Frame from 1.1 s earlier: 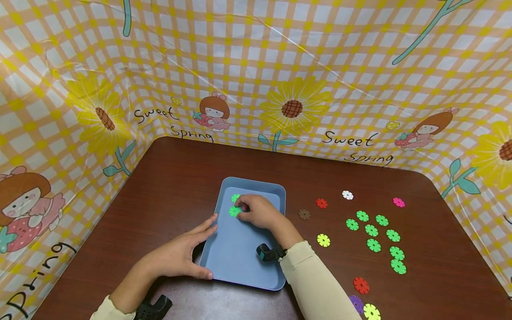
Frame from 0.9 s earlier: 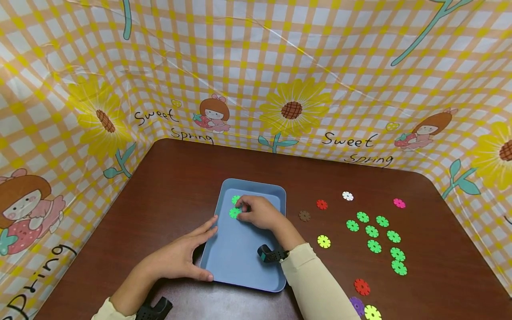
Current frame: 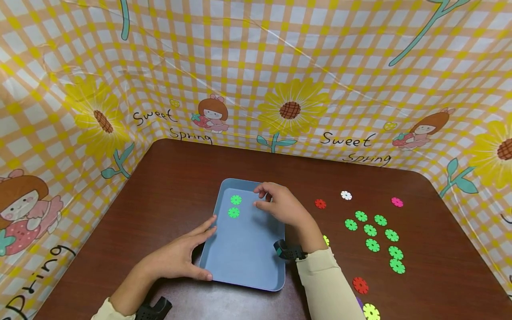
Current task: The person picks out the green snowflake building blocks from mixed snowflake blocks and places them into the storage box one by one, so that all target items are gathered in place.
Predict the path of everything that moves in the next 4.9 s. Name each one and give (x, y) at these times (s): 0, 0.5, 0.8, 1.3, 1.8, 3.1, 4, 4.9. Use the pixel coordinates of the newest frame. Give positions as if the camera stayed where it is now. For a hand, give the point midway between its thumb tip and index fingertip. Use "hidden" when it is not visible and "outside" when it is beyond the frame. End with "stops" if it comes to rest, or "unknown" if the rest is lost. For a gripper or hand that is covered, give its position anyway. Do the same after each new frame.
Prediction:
green snowflake block: (351, 224) (351, 224) (351, 224) (351, 224) (350, 224) (349, 222) (346, 220) (333, 210)
right hand: (268, 199) (314, 194) (339, 200) (356, 213) (363, 221) (359, 223) (356, 221) (344, 211)

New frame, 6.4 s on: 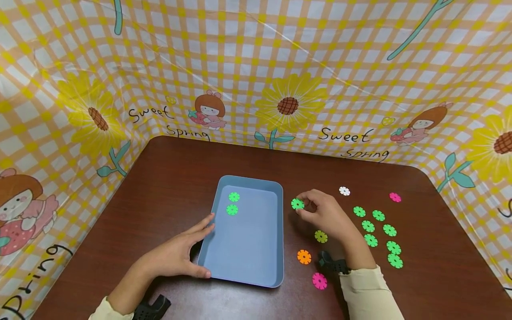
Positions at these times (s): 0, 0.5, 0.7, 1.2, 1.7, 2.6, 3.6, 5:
green snowflake block: (298, 204) (280, 197) (272, 196) (253, 197) (238, 201) (227, 217) (228, 222) (229, 224)
right hand: (309, 206) (292, 200) (285, 198) (267, 200) (252, 203) (242, 217) stops

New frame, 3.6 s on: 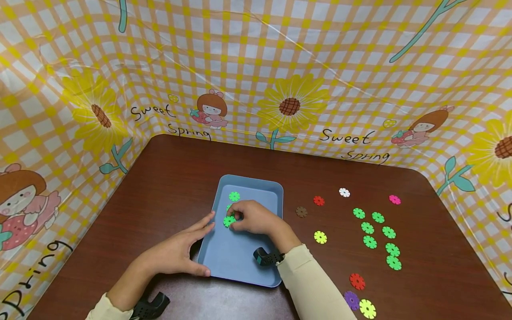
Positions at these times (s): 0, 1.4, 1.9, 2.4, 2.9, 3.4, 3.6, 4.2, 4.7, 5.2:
right hand: (244, 221) (245, 219) (251, 212) (278, 201) (316, 200) (350, 204) (359, 207) (371, 213) stops

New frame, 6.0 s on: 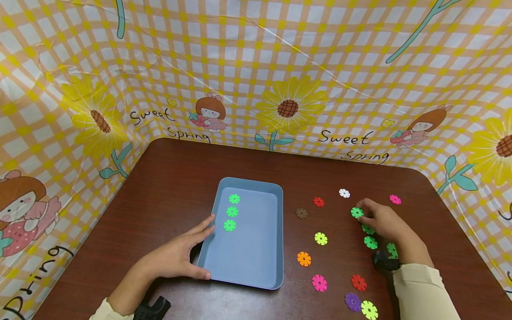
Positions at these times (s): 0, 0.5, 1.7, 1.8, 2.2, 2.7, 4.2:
green snowflake block: (357, 212) (356, 212) (330, 197) (325, 195) (307, 189) (286, 187) (232, 226)
right hand: (368, 213) (367, 213) (344, 197) (339, 196) (321, 191) (301, 189) (248, 225)

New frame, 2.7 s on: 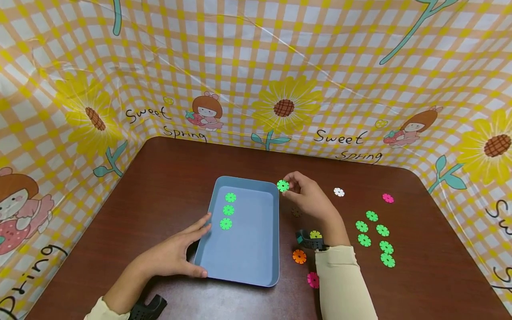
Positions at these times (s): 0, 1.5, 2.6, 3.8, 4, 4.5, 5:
green snowflake block: (282, 186) (229, 225) (224, 238) stops
right hand: (297, 188) (244, 224) (240, 237) (239, 235) (242, 232) (264, 213) (307, 216)

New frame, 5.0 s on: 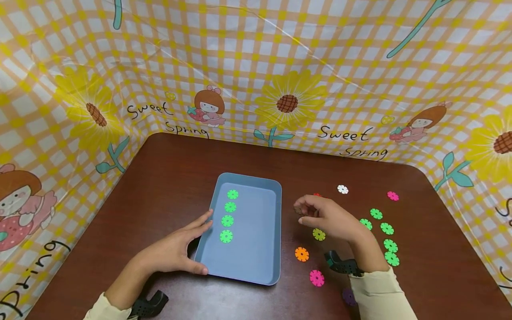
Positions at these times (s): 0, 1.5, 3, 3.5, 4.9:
green snowflake block: hidden (368, 238) (366, 239) (367, 239) (349, 236)
right hand: (310, 215) (378, 238) (376, 240) (377, 241) (360, 239)

